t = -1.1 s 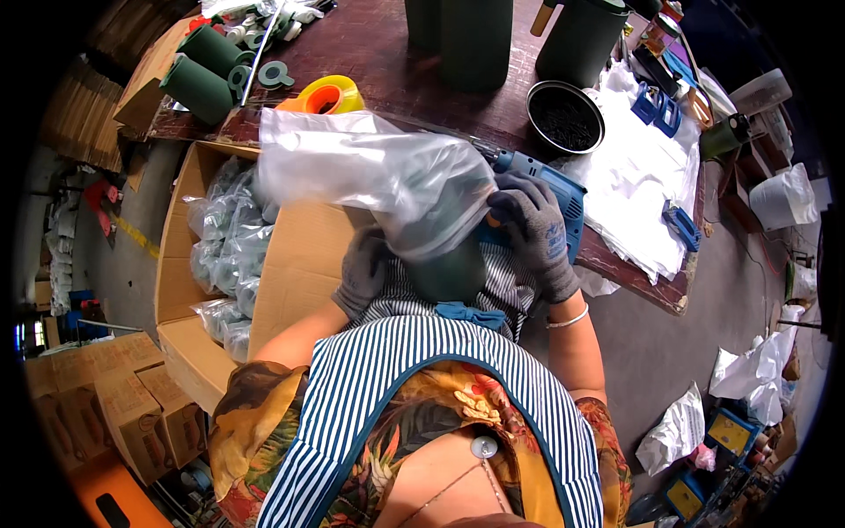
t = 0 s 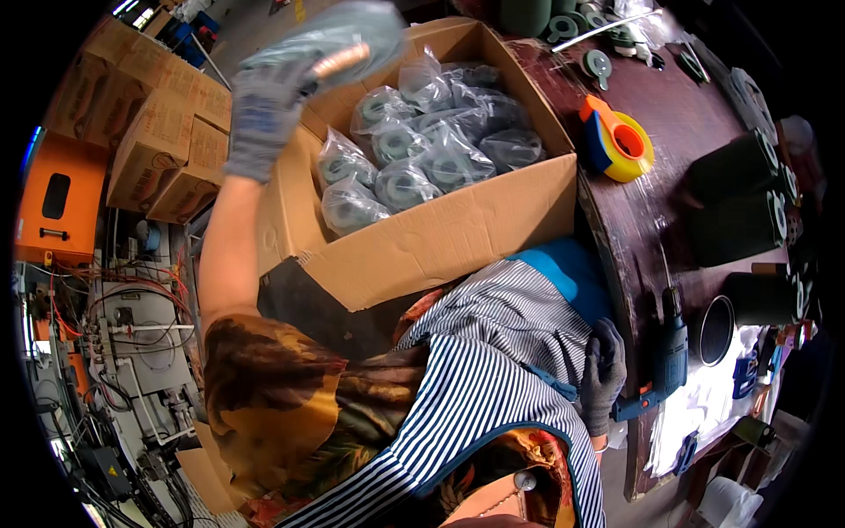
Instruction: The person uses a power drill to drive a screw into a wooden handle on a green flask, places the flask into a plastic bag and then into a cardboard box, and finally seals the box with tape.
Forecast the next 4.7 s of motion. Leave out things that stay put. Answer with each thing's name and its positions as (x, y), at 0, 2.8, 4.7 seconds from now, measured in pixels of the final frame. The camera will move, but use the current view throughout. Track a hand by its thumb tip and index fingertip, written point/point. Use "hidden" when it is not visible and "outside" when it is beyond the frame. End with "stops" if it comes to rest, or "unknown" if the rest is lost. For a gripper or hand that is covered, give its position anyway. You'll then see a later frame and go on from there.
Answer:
cardboard box of bagged flasks: (420, 172) (373, 158) (354, 176)
left hand: (297, 93)/(312, 50) (228, 206)/(235, 203) (228, 195)/(235, 193)
right hand: (594, 344)/(601, 324) (484, 243)/(453, 248) (436, 270)/(424, 265)

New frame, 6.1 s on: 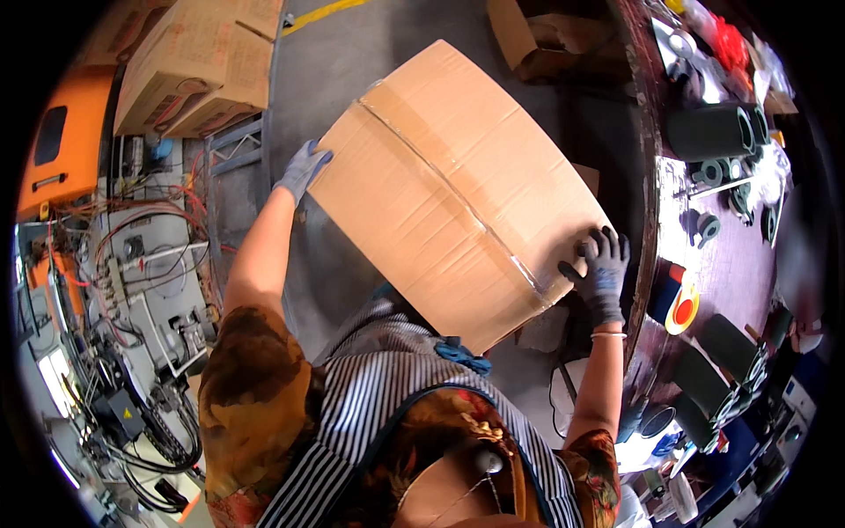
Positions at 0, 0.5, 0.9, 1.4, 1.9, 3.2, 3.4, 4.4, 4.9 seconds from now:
cardboard box of bagged flasks: (456, 198) (464, 198) (460, 189) (449, 170) (422, 145) (461, 221) (476, 217) (487, 204) (465, 198)
orange and blue tape dispenser: (677, 300) (679, 298) (683, 292) (468, 199) (464, 194) (564, 327) (583, 358) (690, 301) (684, 303)
left hand: (329, 147)/(325, 135) (391, 99)/(368, 90) (387, 107)/(372, 95) (394, 105)/(378, 90) (438, 159)/(444, 161) (382, 99)/(365, 90) (469, 120)/(457, 87) (535, 317)/(546, 308) (392, 105)/(387, 109)
right hand: (570, 259)/(588, 250) (660, 293)/(691, 304) (668, 296)/(686, 303) (477, 221)/(482, 191) (463, 212)/(476, 181) (562, 341)/(578, 313) (582, 373)/(599, 351) (666, 303)/(686, 309) (560, 297)/(562, 298)

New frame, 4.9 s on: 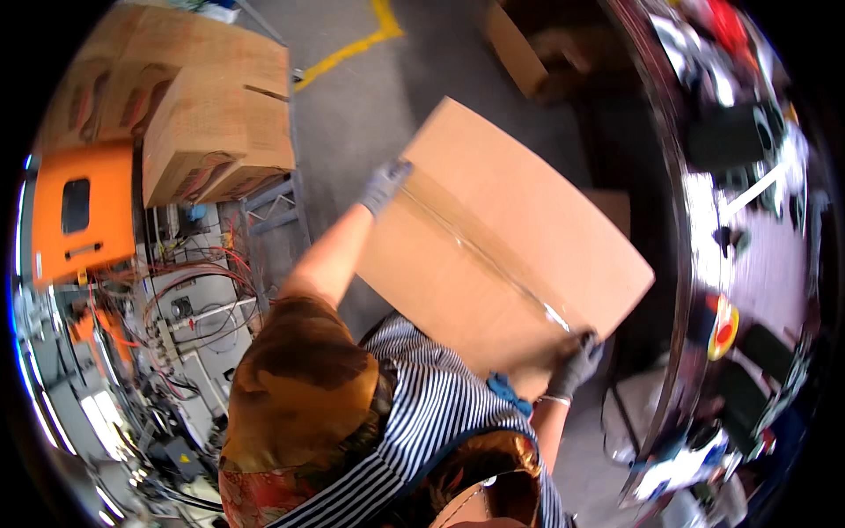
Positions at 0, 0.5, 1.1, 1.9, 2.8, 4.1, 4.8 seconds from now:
cardboard box of bagged flasks: (495, 251) (490, 253) (162, 109) (142, 129) (187, 43) stops
empty cardboard box: (554, 50) (554, 50) (554, 50) (554, 50) (554, 50) (490, 42) (425, 91)
left hand: (411, 165)/(406, 166) (400, 167)/(399, 175) (50, 183)/(44, 186) (147, 184)/(153, 167) (213, 179)/(222, 179) (332, 39)/(335, 38) (324, 82)/(345, 60)
right hand: (595, 336)/(598, 334) (603, 331)/(597, 334) (171, 73)/(180, 69) (159, 115)/(171, 101) (237, 93)/(250, 95) (425, 72)/(426, 74) (286, 124)/(306, 123)

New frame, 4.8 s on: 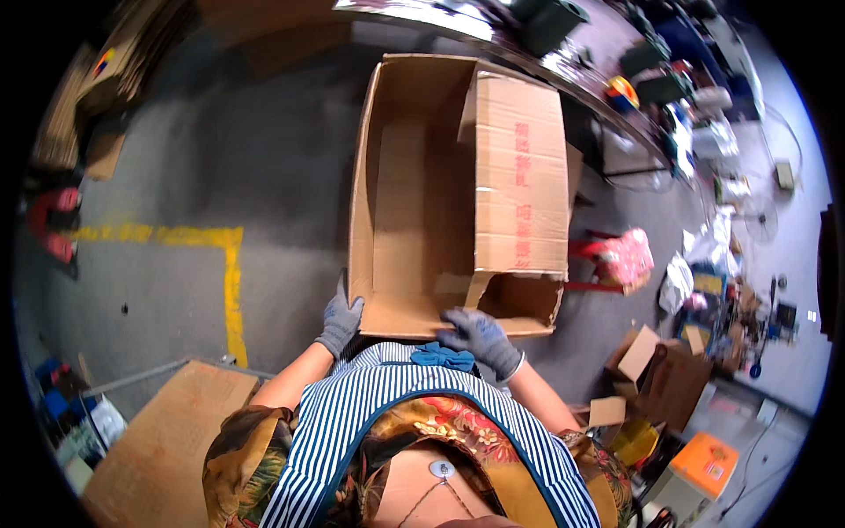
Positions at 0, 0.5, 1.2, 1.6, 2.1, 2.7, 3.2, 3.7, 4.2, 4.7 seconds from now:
empty cardboard box: (458, 198) (547, 207) (563, 188) (584, 186) (604, 191) (576, 173) (577, 166) (575, 151) (551, 158) (568, 166)
left hand: (361, 299)/(340, 269) (438, 239)/(425, 215) (548, 181)/(532, 167) (586, 145)/(577, 132) (619, 139)/(610, 125) (625, 181)/(623, 162) (600, 226)/(584, 221) (601, 202)/(587, 199) (591, 216)/(579, 216) (598, 215)/(586, 216)
right hand: (444, 332)/(448, 312) (620, 253)/(634, 242) (581, 252)/(587, 245) (578, 271)/(584, 257) (598, 247)/(591, 242) (589, 195)/(580, 197) (618, 215)/(612, 216) (628, 242)/(624, 235) (634, 233)/(628, 233) (639, 211)/(634, 211)

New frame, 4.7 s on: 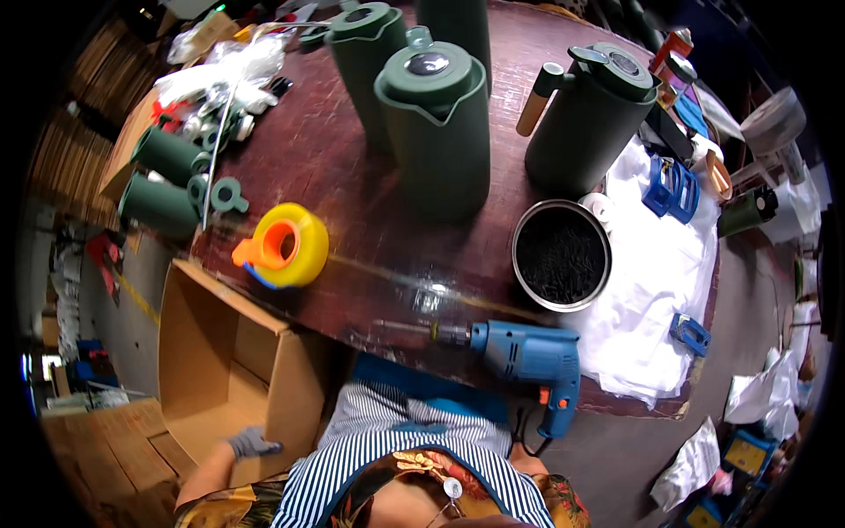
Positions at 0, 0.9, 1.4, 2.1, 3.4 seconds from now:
empty cardboard box: (238, 376) (221, 399) (216, 382) stops
green flask with wooden handle: (440, 132) (440, 132) (440, 132) (407, 406) (429, 403)
blue power drill: (528, 356) (528, 356) (528, 356) (559, 382) (553, 385)
left hand: (279, 448)/(274, 440) (288, 397)/(262, 371) (428, 219)/(338, 124) (307, 393)/(321, 330) (522, 237)/(534, 224)
right hand: (513, 446)/(515, 438) (535, 451)/(554, 443) (550, 384)/(612, 342) (549, 418)/(602, 379) (580, 407)/(572, 400)

